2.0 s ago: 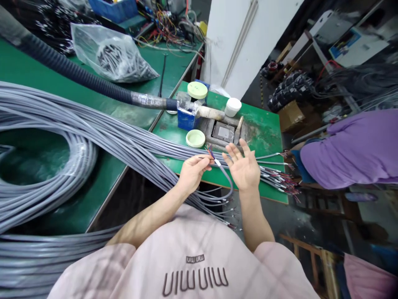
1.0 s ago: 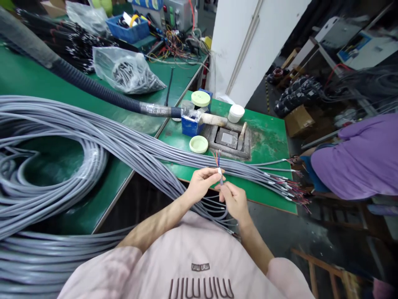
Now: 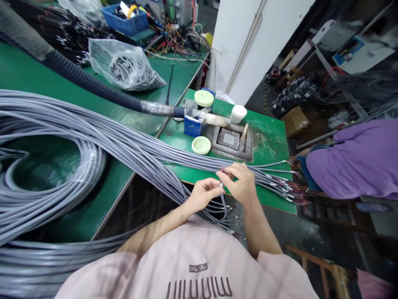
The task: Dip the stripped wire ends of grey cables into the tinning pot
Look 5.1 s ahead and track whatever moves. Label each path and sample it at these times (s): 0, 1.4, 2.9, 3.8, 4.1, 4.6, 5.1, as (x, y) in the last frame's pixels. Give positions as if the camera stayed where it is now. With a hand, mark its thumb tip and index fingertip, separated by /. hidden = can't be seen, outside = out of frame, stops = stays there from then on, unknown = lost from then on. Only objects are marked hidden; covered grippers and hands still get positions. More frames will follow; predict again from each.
grey cable with stripped wire ends: (223, 199) (245, 150) (257, 149) (267, 168) (245, 199) (237, 204) (232, 204)
left hand: (224, 189)/(221, 187) (190, 167)/(192, 164) (190, 168)/(190, 162) (193, 167)/(195, 163) (218, 171)/(224, 177) (221, 172)/(221, 186) (219, 173)/(220, 186)
right hand: (220, 171)/(223, 179) (213, 129)/(211, 133) (242, 123)/(240, 128) (249, 147)/(241, 141) (232, 190)/(225, 181) (226, 197)/(221, 186) (223, 196)/(217, 188)

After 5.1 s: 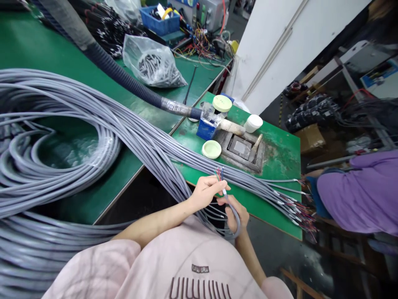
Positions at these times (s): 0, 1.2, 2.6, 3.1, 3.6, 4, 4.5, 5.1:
grey cable with stripped wire ends: (236, 216) (234, 206) (229, 201) (228, 195) (227, 194) (228, 192) (233, 183) (244, 191)
left hand: (228, 182)/(226, 194) (225, 184)/(222, 187) (224, 182)/(220, 185) (223, 183)/(220, 185) (223, 183)/(220, 184) (224, 183)/(220, 185) (225, 190)/(228, 186) (209, 169)/(210, 165)
right hand: (227, 205)/(222, 196) (227, 202)/(223, 204) (228, 194)/(227, 193) (227, 189)/(227, 193) (223, 187)/(223, 188) (224, 185)/(225, 189) (227, 175)/(228, 180) (221, 149)/(223, 152)

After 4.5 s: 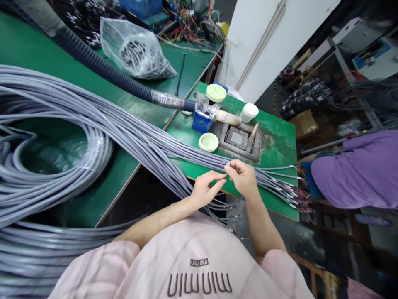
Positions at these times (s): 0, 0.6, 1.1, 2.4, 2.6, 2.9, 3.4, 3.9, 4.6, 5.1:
grey cable with stripped wire ends: (233, 174) (243, 182) (240, 181) (252, 174) (255, 176) (257, 174) (256, 173) (256, 173) (258, 169) (256, 167)
left hand: (225, 181)/(228, 178) (208, 163)/(208, 158) stops
right hand: (227, 166)/(228, 172) (218, 141)/(221, 144) (214, 141)/(214, 144) (238, 137)/(242, 140) (245, 139)/(248, 142) (244, 140)/(248, 142) (243, 140)/(245, 142) (243, 140)/(246, 142) (243, 140)/(249, 140) (241, 140)/(246, 138)

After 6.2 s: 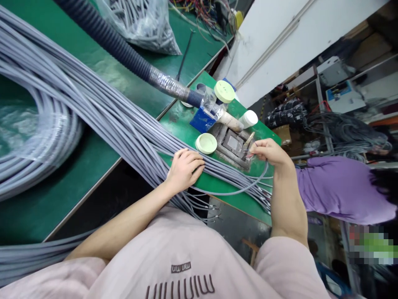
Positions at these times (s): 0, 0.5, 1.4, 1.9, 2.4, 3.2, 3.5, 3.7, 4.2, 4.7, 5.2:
grey cable with stripped wire ends: (256, 182) (259, 205) hidden hidden hidden hidden hidden hidden hidden hidden hidden
grey cable with stripped wire ends: hidden hidden hidden (246, 223) (224, 216) (222, 215) (221, 214) (221, 214) (221, 213) (228, 207) (237, 196)
left hand: (204, 166)/(206, 165) (204, 167)/(205, 165) (223, 181)/(221, 178) (216, 210)/(215, 206) (227, 202)/(222, 198) (224, 197)/(218, 199) (226, 201)/(219, 198) (227, 203)/(219, 199) (225, 200)/(216, 199) (226, 202)/(218, 200) (211, 181)/(208, 183)
right hand: (248, 151)/(254, 154) (256, 177)/(259, 181) (238, 226)/(233, 220) (258, 210)/(251, 204) (218, 215)/(212, 214) (215, 214)/(209, 214) (214, 214)/(208, 216) (213, 213)/(207, 214) (214, 211)/(210, 212) (221, 201)/(217, 190) (231, 186)/(228, 194)

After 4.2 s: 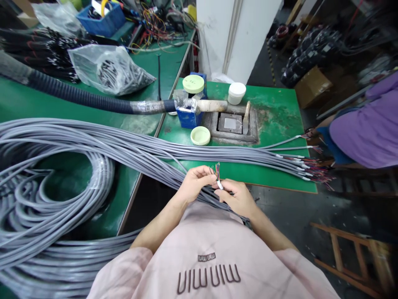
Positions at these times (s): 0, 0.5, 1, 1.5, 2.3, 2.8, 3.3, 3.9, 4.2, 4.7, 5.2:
grey cable with stripped wire ends: (222, 189) (228, 182) (233, 169) (230, 162) (245, 148) (248, 147) (248, 147) (248, 147) (247, 157) (234, 183) (222, 174)
left hand: (218, 176)/(213, 179) (221, 179)/(217, 180) (202, 165)/(202, 168) (193, 153)/(194, 149) (190, 151)/(191, 151) (190, 151)/(192, 151) (190, 150)/(192, 150) (190, 151)/(192, 151) (190, 151)/(192, 151) (211, 167)/(210, 159) (208, 161)/(211, 163)
right hand: (217, 190)/(214, 192) (219, 179)/(216, 172) (222, 162)/(225, 171) (204, 131)/(207, 134) (229, 115)/(234, 121) (237, 119)/(239, 123) (238, 120)/(238, 122) (238, 120)/(238, 123) (237, 122)/(240, 128) (223, 157)/(230, 165) (215, 169)/(215, 176)

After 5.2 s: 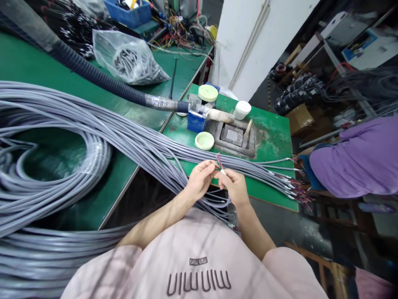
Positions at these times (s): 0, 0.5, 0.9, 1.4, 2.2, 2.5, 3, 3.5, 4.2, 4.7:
grey cable with stripped wire ends: (226, 179) (221, 179) (228, 191) (226, 190) (224, 189) (226, 191) (226, 191) (221, 190) (241, 145) (236, 140)
left hand: (216, 165)/(216, 167) (219, 174)/(226, 175) (228, 181)/(229, 184) (222, 175)/(224, 178) (221, 176)/(221, 178) (227, 180)/(226, 182) (225, 179)/(224, 181) (215, 166)/(216, 170) (186, 153)/(189, 151) (186, 154)/(188, 154)
right hand: (219, 174)/(217, 181) (217, 177)/(219, 190) (223, 168)/(225, 170) (230, 170)/(227, 170) (226, 176)/(223, 172) (223, 169)/(224, 168) (228, 169)/(229, 173) (219, 183)/(213, 176) (220, 126)/(216, 129) (213, 125)/(211, 129)

